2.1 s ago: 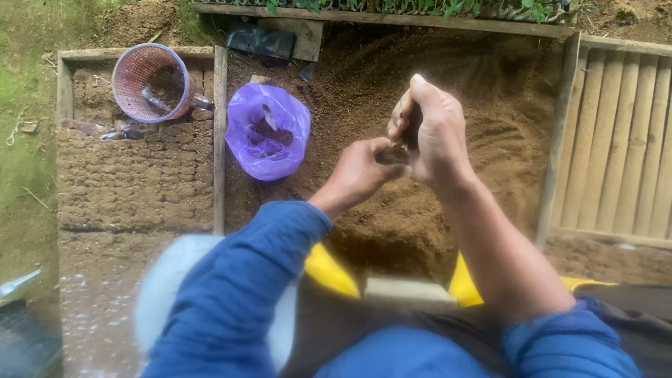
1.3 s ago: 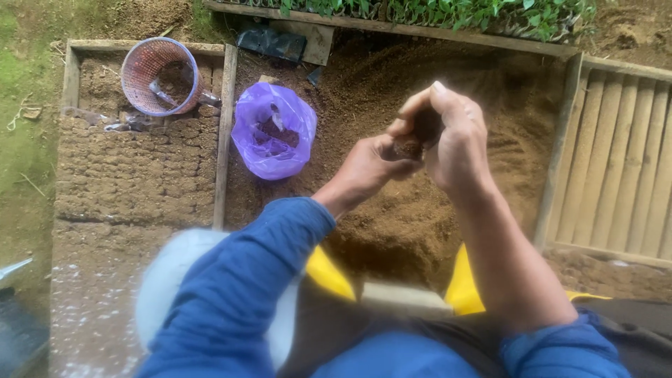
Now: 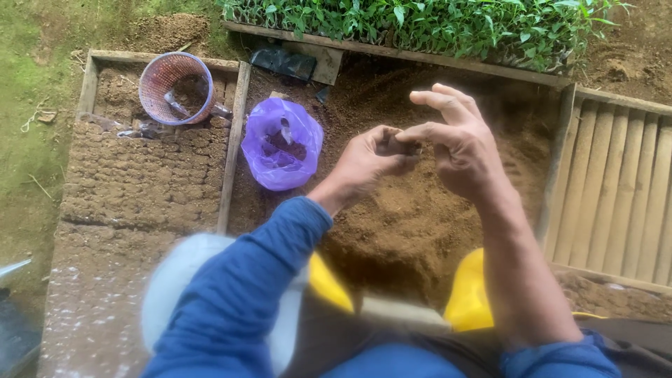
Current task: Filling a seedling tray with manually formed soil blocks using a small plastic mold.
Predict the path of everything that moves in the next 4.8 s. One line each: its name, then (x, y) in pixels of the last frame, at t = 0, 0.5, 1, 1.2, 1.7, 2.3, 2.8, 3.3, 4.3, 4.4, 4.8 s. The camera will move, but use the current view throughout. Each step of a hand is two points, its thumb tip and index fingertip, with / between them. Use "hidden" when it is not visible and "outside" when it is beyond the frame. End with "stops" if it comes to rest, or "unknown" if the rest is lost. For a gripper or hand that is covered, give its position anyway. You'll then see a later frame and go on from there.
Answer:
small clear plastic soil sleeve: (400, 144) (403, 141) (404, 142) (403, 143) (403, 144) (405, 143) (403, 145) (399, 136) (395, 131) stops
right hand: (442, 133)/(404, 139) (451, 128)/(418, 138) (448, 131)/(414, 138) (444, 129)/(414, 144) (446, 133)/(413, 142) (449, 132)/(412, 132) (444, 136)/(404, 134) (444, 133)/(404, 129) (452, 132)/(411, 127) (450, 132)/(409, 126) (450, 136)/(405, 123)

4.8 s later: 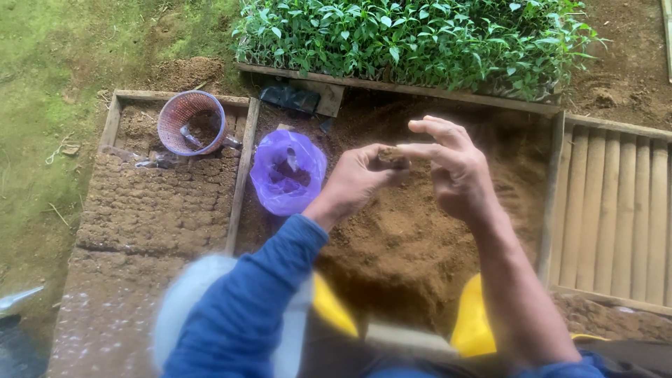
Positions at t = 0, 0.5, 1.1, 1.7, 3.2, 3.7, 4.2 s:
small clear plastic soil sleeve: (392, 158) (385, 154) (388, 159) (379, 160) (369, 162) stops
left hand: (415, 173)/(409, 153) (407, 167)/(404, 151) (411, 175)/(407, 155) (403, 177)/(401, 158) (397, 180)/(393, 163) (399, 185)/(399, 164) (399, 187)/(398, 163)
right hand: (443, 160)/(401, 148) (442, 164)/(395, 158) (429, 165)/(389, 150) (424, 167)/(382, 155) (401, 169)/(376, 159) (403, 164)/(376, 156) (406, 165)/(377, 161)

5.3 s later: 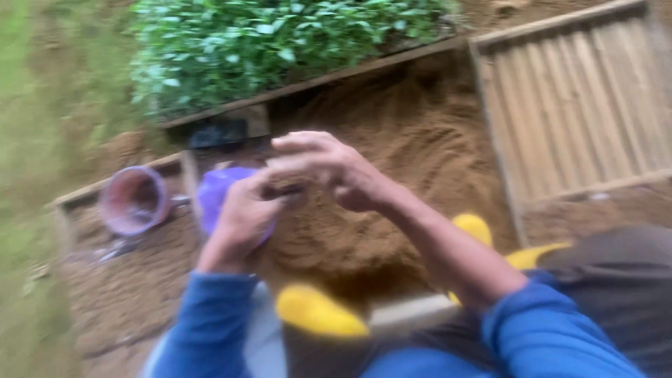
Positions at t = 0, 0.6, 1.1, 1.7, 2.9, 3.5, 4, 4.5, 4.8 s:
small clear plastic soil sleeve: (281, 189) (285, 185) (296, 178) (317, 170) outside outside outside hidden hidden
left hand: (304, 201)/(307, 171) (314, 198)/(294, 148) (319, 190)/(300, 142) (336, 191)/(323, 134) (298, 223)/(284, 189) (290, 251)/(273, 228) (295, 250)/(281, 227) (305, 251)/(292, 226) (311, 239)/(293, 214)
right hand: (332, 172)/(274, 171) (294, 191)/(292, 174) (307, 184)/(297, 169) (333, 176)/(324, 159) outside outside outside outside/(656, 193) outside

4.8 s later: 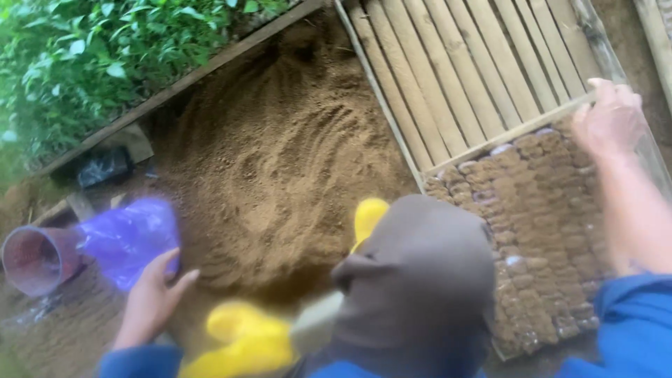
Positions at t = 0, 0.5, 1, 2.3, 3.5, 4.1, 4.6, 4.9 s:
small clear plastic soil sleeve: hidden hidden hidden (77, 234) (91, 238) (90, 243) (87, 248) (87, 241)
left hand: (196, 274)/(177, 250) (119, 264)/(109, 254) (132, 245)/(137, 244) (79, 255)/(76, 251) (96, 258)/(84, 254) (87, 256)/(81, 244) (81, 271)/(83, 235) (75, 271)/(72, 229)

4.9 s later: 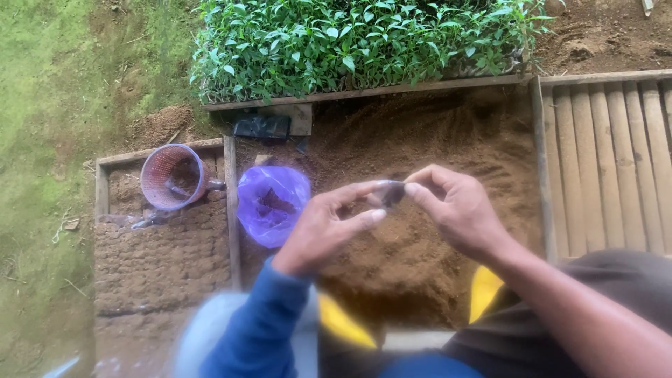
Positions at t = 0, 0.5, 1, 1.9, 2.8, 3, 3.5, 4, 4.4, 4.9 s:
small clear plastic soil sleeve: (388, 194) (384, 190) (311, 164) (287, 162) (336, 183) (352, 188) (353, 194) (374, 203) (380, 203) (380, 204)
left hand: (387, 216)/(388, 180) (379, 212)/(381, 182) (314, 187)/(314, 162) (291, 184)/(288, 159) (338, 206)/(341, 185) (353, 214)/(357, 195) (356, 215)/(358, 203) (368, 221)/(378, 208) (370, 225)/(382, 212) (371, 225)/(383, 213)
right hand: (406, 188)/(401, 184) (403, 188)/(400, 185) (406, 169)/(411, 157) (362, 160)/(376, 150) (386, 164)/(376, 169) (401, 148)/(391, 157) (404, 147)/(394, 152) (403, 138)/(391, 156) (391, 144)/(384, 176) (386, 155)/(382, 186)

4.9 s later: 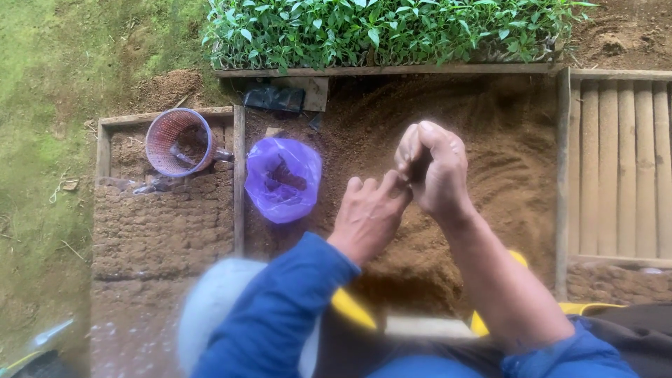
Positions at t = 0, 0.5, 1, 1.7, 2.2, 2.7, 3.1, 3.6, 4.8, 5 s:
small clear plastic soil sleeve: (403, 181) (403, 182) (380, 167) (377, 163) (374, 169) (368, 168) (367, 167) (356, 155) (385, 161) (396, 171)
left hand: (392, 202)/(406, 190) (388, 201)/(402, 188) (371, 185)/(382, 174) (382, 188)/(373, 152) (402, 180)/(398, 150) (390, 181)/(388, 162) (387, 180)/(389, 156) (373, 174)/(367, 143) (400, 182)/(400, 152) (406, 192)/(408, 165)
right hand: (422, 125)/(415, 158) (418, 134)/(415, 173) (393, 183)/(375, 149) (378, 177)/(369, 157) (377, 179)/(370, 162) (404, 164)/(372, 163) (403, 161)/(375, 164) (390, 180)/(388, 167) (424, 122)/(414, 139) (463, 95)/(445, 118)

